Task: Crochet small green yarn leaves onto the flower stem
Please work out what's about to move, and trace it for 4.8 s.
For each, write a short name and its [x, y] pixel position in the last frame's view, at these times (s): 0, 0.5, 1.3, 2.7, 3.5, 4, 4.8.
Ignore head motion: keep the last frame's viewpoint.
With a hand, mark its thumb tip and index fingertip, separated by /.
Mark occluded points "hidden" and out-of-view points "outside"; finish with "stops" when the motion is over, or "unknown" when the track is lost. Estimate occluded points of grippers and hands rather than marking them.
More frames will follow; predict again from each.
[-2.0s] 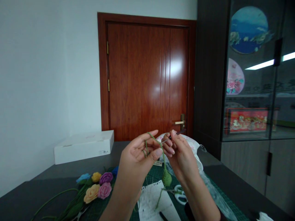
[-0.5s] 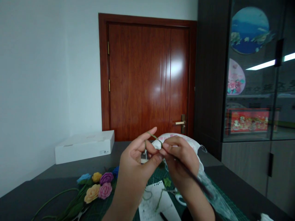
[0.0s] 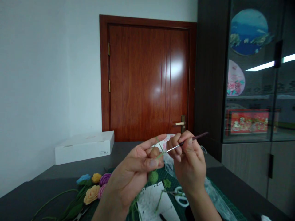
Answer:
dark-handled crochet hook: [187, 142] [196, 183] [195, 189] [190, 181] [194, 182] [188, 141] [192, 141]
green crocheted yarn stem with bud: [155, 170] [168, 158] [170, 158] [167, 161] [168, 162] [154, 175] [151, 179]
left hand: [160, 162]/[166, 137] [171, 163]/[167, 135] [173, 166]/[165, 133] [171, 163]/[161, 131] [173, 168]/[164, 132] [163, 174]/[169, 139] [160, 176]/[170, 140]
right hand: [186, 136]/[183, 146] [170, 155]/[168, 157] [170, 155]/[170, 159] [169, 150]/[170, 153] [169, 152]/[171, 154] [188, 133]/[186, 146] [192, 135]/[188, 146]

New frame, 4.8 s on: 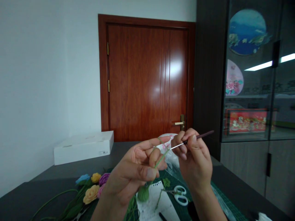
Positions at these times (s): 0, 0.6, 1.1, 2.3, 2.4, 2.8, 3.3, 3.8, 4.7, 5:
dark-handled crochet hook: [191, 140] [205, 161] [186, 140] [173, 137] [173, 138] [183, 143] [185, 143] [193, 188] [201, 166] [185, 140]
green crocheted yarn stem with bud: [150, 178] [170, 187] [165, 180] [165, 164] [160, 177] [163, 160] [157, 177] [165, 174] [161, 186] [160, 187]
left hand: [159, 175]/[169, 139] [175, 180]/[175, 141] [172, 163]/[161, 130] [165, 150]/[154, 129] [165, 150]/[154, 129] [164, 149]/[152, 128] [158, 159]/[164, 136] [172, 161]/[166, 135] [171, 166]/[173, 140] [161, 165]/[168, 140]
right hand: [190, 134]/[187, 145] [182, 150]/[183, 152] [174, 138]/[176, 143] [173, 130]/[173, 143] [173, 131]/[172, 143] [166, 142]/[170, 147] [183, 136]/[179, 146] [166, 157]/[167, 159] [177, 157]/[175, 158] [184, 133]/[181, 145]

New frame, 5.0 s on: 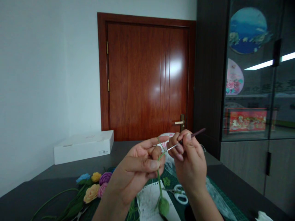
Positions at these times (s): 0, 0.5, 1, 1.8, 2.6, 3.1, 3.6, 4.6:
dark-handled crochet hook: [185, 139] [201, 163] [189, 151] [190, 145] [184, 142] [196, 140] [184, 137] [190, 188]
green crocheted yarn stem with bud: [160, 186] [172, 188] [165, 175] [164, 156] [163, 181] [160, 185] [165, 185] [170, 162]
left hand: [161, 164]/[169, 139] [171, 168]/[174, 140] [169, 156]/[159, 130] [170, 157]/[163, 131] [171, 159]/[163, 130] [161, 169]/[171, 141] [168, 172]/[170, 136] [174, 165]/[166, 133]
right hand: [185, 132]/[181, 144] [179, 154]/[179, 155] [171, 143]/[171, 148] [172, 142]/[174, 145] [174, 138]/[176, 145] [193, 135]/[189, 145] [184, 132]/[181, 142] [169, 152]/[169, 155]

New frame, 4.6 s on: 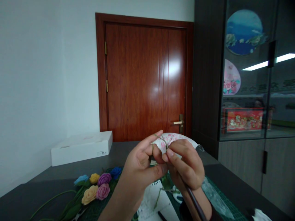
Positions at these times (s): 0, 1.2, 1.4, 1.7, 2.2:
dark-handled crochet hook: [187, 187] [190, 138] [179, 138] [188, 187] [180, 136]
green crocheted yarn stem with bud: [167, 162] [147, 184] [167, 179] [163, 186] [151, 184]
left hand: [171, 165]/[163, 133] [156, 169]/[168, 137] [169, 168]/[164, 132] [176, 170]/[167, 134] [162, 170]/[165, 134]
right hand: [166, 152]/[166, 154] [189, 131]/[185, 142] [177, 132]/[177, 141] [169, 151]/[170, 153] [182, 129]/[179, 140]

